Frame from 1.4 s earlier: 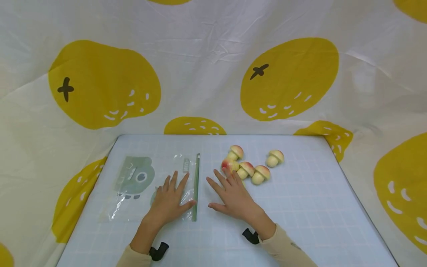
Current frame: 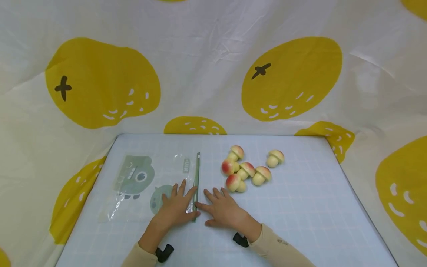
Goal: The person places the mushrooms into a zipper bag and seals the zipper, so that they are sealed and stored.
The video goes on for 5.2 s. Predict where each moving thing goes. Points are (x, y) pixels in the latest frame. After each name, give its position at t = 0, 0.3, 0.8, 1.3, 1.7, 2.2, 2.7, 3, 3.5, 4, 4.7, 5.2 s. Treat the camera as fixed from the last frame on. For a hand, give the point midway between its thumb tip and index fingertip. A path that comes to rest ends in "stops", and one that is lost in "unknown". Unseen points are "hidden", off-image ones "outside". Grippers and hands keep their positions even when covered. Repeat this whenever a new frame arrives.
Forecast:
left hand: (196, 201) (192, 198) (187, 199) (178, 199) (181, 202) (178, 200) (183, 200) stops

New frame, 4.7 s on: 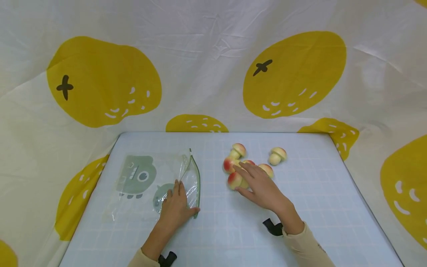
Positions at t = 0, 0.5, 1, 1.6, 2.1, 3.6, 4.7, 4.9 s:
cream toy mushroom with red-tipped cap: (266, 171) (266, 171) (266, 171) (263, 173) (263, 173) (254, 168) (213, 163) (202, 167)
right hand: (235, 180) (246, 174) (260, 167) (267, 165) (266, 168) (260, 164) (216, 159) (205, 161)

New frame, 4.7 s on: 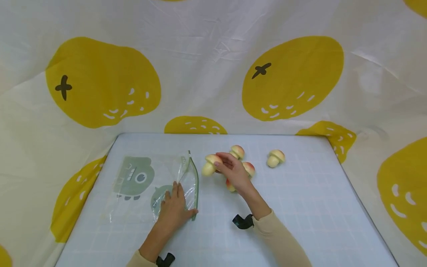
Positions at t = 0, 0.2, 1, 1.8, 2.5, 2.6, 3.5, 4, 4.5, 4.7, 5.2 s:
cream toy mushroom with red-tipped cap: (211, 165) (201, 168) (192, 177) (183, 174) (171, 168) (171, 168) (161, 171) (166, 166) stops
right hand: (215, 160) (203, 162) (191, 172) (186, 172) (181, 177) (181, 177) (175, 179) (179, 174) (190, 174) (193, 174) (207, 174)

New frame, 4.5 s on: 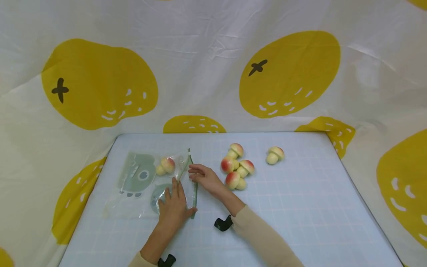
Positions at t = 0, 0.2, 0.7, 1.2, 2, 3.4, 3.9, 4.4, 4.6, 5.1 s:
right hand: (189, 173) (192, 173) (206, 173) (232, 167) (253, 156) (247, 166) (248, 165) (254, 162) (253, 160) (248, 159)

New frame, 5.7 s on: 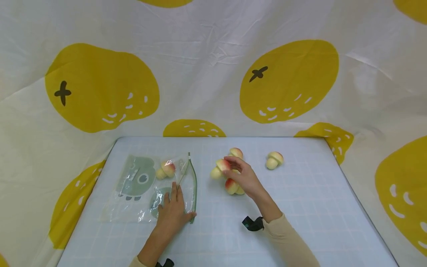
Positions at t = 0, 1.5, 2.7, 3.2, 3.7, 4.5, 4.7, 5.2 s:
cream toy mushroom with red-tipped cap: (220, 169) (189, 178) (172, 176) (165, 176) (160, 175) stops
right hand: (223, 166) (188, 175) (182, 180) (178, 180) (174, 180) (190, 179) (196, 179) (212, 178)

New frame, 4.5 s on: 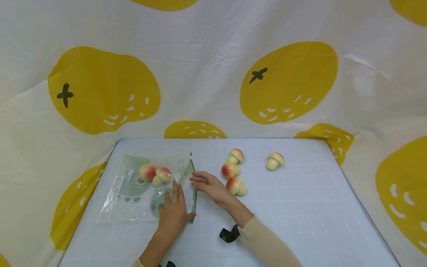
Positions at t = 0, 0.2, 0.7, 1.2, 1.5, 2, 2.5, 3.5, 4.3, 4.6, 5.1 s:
cream toy mushroom with red-tipped cap: (235, 186) (235, 186) (235, 186) (235, 186) (235, 186) (235, 186) (235, 187) (235, 187) (236, 185) (234, 182) (221, 178)
right hand: (191, 180) (197, 180) (213, 179) (233, 174) (240, 174) (238, 179) (236, 182) (235, 186) (237, 184) (234, 181) (221, 178)

